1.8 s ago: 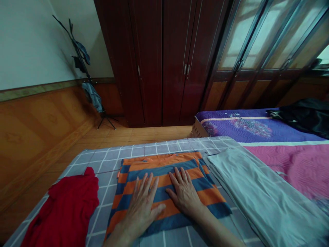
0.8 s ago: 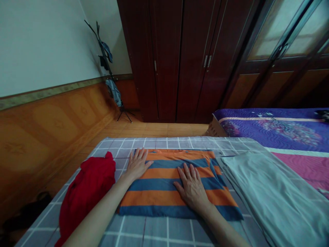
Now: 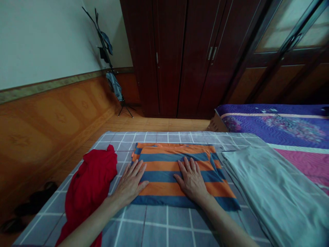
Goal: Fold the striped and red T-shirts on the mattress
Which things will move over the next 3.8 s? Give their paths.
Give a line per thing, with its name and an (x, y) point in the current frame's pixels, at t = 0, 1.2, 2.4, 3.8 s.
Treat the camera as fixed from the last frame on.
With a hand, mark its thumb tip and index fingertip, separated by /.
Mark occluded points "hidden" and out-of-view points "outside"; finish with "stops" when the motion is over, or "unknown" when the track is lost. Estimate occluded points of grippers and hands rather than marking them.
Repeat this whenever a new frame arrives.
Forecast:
right hand: (176, 175)/(179, 162) (188, 173)/(191, 161) (184, 158)/(189, 149) (221, 190)/(223, 181)

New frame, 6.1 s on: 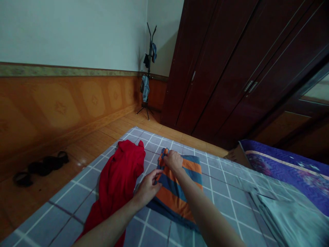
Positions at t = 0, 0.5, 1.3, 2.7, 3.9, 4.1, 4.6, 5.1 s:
left hand: (160, 186)/(164, 173) (157, 187)/(162, 181) (170, 208)/(173, 187) (170, 210)/(173, 187) (197, 237)/(199, 238) (197, 239)/(198, 238) (205, 244)/(203, 241) (199, 226)/(196, 227)
right hand: (169, 156)/(169, 156) (163, 162)/(163, 158) (165, 163)/(166, 155) (191, 173)/(193, 162) (200, 181)/(202, 185) (201, 180)/(203, 186) (197, 180)/(206, 165) (189, 184)/(190, 169)

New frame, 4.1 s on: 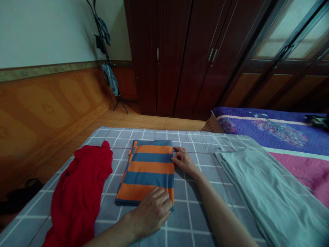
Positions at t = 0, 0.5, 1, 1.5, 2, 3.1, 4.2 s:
left hand: (168, 211)/(168, 211) (174, 213)/(172, 212) (169, 200)/(166, 202) (160, 184)/(157, 177) (161, 190)/(151, 164) (159, 190)/(151, 164) (146, 155)/(146, 144)
right hand: (172, 158)/(175, 162) (168, 159)/(175, 143) (160, 166)/(160, 151) (158, 166)/(158, 153) (149, 159)/(148, 148) (160, 163)/(162, 150) unknown

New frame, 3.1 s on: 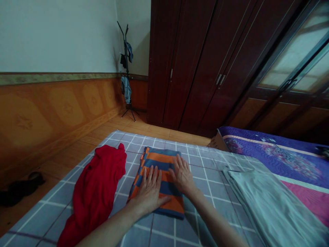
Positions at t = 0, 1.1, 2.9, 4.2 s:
orange and blue striped T-shirt: (159, 178) (159, 178) (179, 206) (184, 199)
left hand: (169, 198)/(162, 171) (157, 162)/(157, 151) outside (182, 177)/(177, 170)

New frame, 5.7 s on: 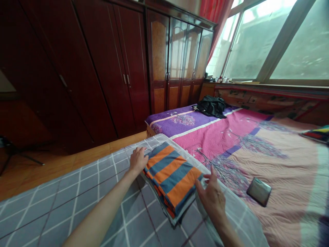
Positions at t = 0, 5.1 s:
orange and blue striped T-shirt: (171, 175) (28, 238)

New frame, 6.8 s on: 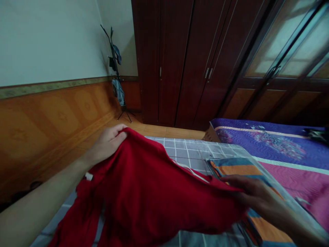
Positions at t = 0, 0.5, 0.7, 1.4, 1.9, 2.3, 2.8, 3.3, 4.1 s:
red T-shirt with white print: (157, 192) (166, 65) (169, 122) (163, 172) (160, 190) (156, 183) (157, 176) (159, 177) (156, 176)

